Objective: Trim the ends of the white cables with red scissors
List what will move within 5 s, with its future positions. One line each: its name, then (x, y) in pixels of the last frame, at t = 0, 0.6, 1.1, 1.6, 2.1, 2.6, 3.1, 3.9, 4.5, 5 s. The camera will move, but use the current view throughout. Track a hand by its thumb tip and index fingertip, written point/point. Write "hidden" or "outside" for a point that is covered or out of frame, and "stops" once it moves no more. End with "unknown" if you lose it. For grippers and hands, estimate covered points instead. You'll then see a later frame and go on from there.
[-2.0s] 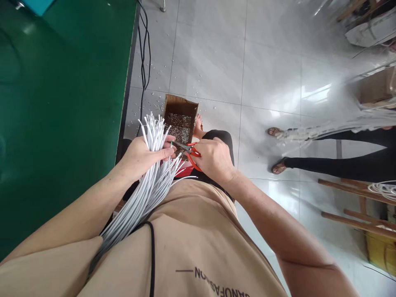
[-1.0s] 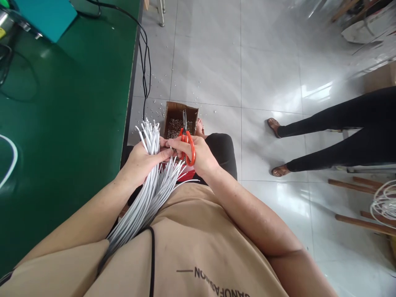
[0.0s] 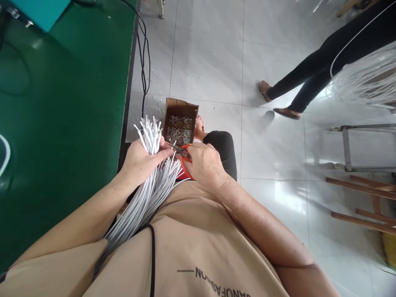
red scissors: (184, 154) (194, 141) (195, 141) (195, 144) (199, 138) (192, 140) (190, 155) (185, 155) (186, 143) (192, 141)
left hand: (172, 150)/(165, 146) (176, 150)/(168, 147) (175, 151)/(167, 148) (174, 150)/(167, 147) (176, 150)/(176, 137) (174, 148)/(170, 146) (176, 150)/(164, 146) (174, 151)/(165, 148) (179, 154)/(167, 153) (176, 151)/(168, 149)
right hand: (181, 155)/(187, 159) (177, 144)/(177, 147) (178, 144)/(174, 145) (177, 143)/(182, 153) (184, 137)/(181, 136) (174, 142)/(175, 145) (177, 153)/(186, 159) (181, 157)/(188, 162) (175, 147)/(173, 147) (178, 146)/(177, 150)

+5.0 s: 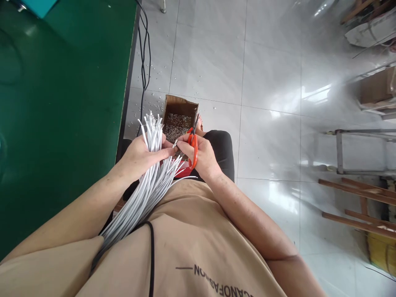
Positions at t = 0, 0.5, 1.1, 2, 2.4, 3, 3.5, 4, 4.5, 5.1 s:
red scissors: (193, 139) (191, 142) (183, 132) (194, 129) (180, 148) (180, 148) (183, 147) (188, 137) (191, 137) (194, 135)
right hand: (178, 143)/(177, 147) (175, 141)/(175, 144) (174, 132)/(173, 134) (178, 129)/(182, 142) (175, 147)/(183, 154) (178, 147)/(184, 151) (179, 146)/(184, 152) (174, 140)/(175, 143) (175, 139)/(175, 143) (180, 133)/(178, 134)

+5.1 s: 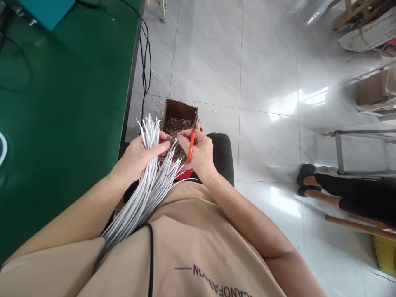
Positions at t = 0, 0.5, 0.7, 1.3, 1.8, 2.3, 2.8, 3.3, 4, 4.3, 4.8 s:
red scissors: (192, 138) (188, 134) (190, 134) (188, 136) (185, 144) (178, 149) (187, 143) (185, 136) (195, 134) (194, 135) (184, 131)
left hand: (172, 144)/(168, 139) (170, 140)/(167, 139) (169, 139)/(162, 137) (173, 145)/(170, 139) (172, 146)/(163, 141) (169, 146)/(160, 143) (170, 145)/(162, 143) (172, 149)/(163, 144) (171, 146)/(162, 143) (167, 139)/(166, 139) (171, 143)/(162, 139)
right hand: (179, 135)/(177, 137) (172, 133)/(174, 138) (175, 134)/(178, 142) (172, 133)/(174, 145) (174, 140)/(181, 149) (173, 150)/(181, 155) (177, 144)/(179, 149) (171, 140)/(167, 141) (176, 132)/(178, 144) (176, 136)/(180, 140) (167, 132)/(167, 136)

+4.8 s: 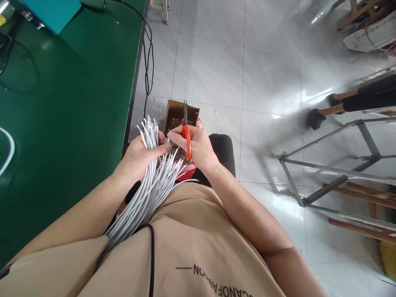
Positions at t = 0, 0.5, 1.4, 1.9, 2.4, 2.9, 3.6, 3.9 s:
red scissors: (186, 132) (192, 136) (191, 135) (187, 134) (184, 147) (187, 146) (182, 148) (182, 148)
left hand: (173, 144)/(164, 141) (171, 143)/(167, 125) (172, 144)/(169, 129) (174, 144)/(169, 131) (173, 145)/(169, 135) (173, 146)/(168, 137) (174, 145)/(170, 143) (173, 144)/(171, 142)
right hand: (170, 134)/(169, 138) (188, 137)/(189, 141) (179, 136)/(176, 137) (172, 136)/(175, 140) (181, 148)/(188, 154) (178, 147)/(194, 155) (177, 149)/(188, 155) (179, 150)/(187, 155)

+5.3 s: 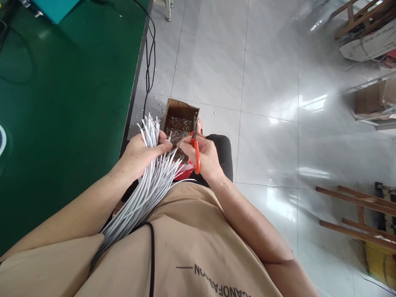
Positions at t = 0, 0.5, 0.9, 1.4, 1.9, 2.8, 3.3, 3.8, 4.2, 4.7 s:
red scissors: (195, 143) (187, 135) (186, 133) (169, 156) (171, 157) (198, 143) (193, 145) (182, 152) (181, 153) (193, 143)
left hand: (173, 143)/(165, 139) (175, 144)/(172, 138) (175, 147)/(173, 135) (168, 133)/(171, 136) (166, 133)/(167, 136) (174, 149)/(174, 144) (177, 149)/(173, 152) (177, 149)/(172, 148) (175, 148)/(173, 148) (176, 147)/(174, 152)
right hand: (185, 141)/(181, 145) (177, 135)/(178, 140) (180, 129)/(176, 133) (164, 157)/(177, 163) (162, 157)/(172, 164) (181, 142)/(183, 151) (177, 141)/(181, 151) (176, 152)/(185, 159) (177, 152)/(184, 159) (181, 143)/(179, 143)

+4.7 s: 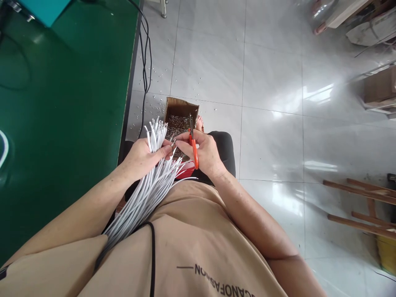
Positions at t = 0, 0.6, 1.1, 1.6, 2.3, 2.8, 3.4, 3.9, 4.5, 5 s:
red scissors: (192, 141) (193, 141) (194, 139) (191, 140) (185, 141) (187, 128) (191, 134) (182, 147) stops
left hand: (175, 146)/(173, 152) (175, 147)/(171, 155) (176, 148)/(172, 154) (178, 149)/(173, 153) (175, 147)/(171, 141) (173, 145)/(170, 137) (173, 144)/(160, 142) (171, 142)/(156, 141) (172, 143)/(159, 142) (170, 142)/(160, 142)
right hand: (179, 141)/(178, 142) (177, 142)/(178, 144) (178, 143)/(176, 144) (177, 143)/(178, 146) (172, 142)/(174, 144) (169, 130)/(169, 130) (174, 133)/(174, 140) (178, 151)/(186, 155) stops

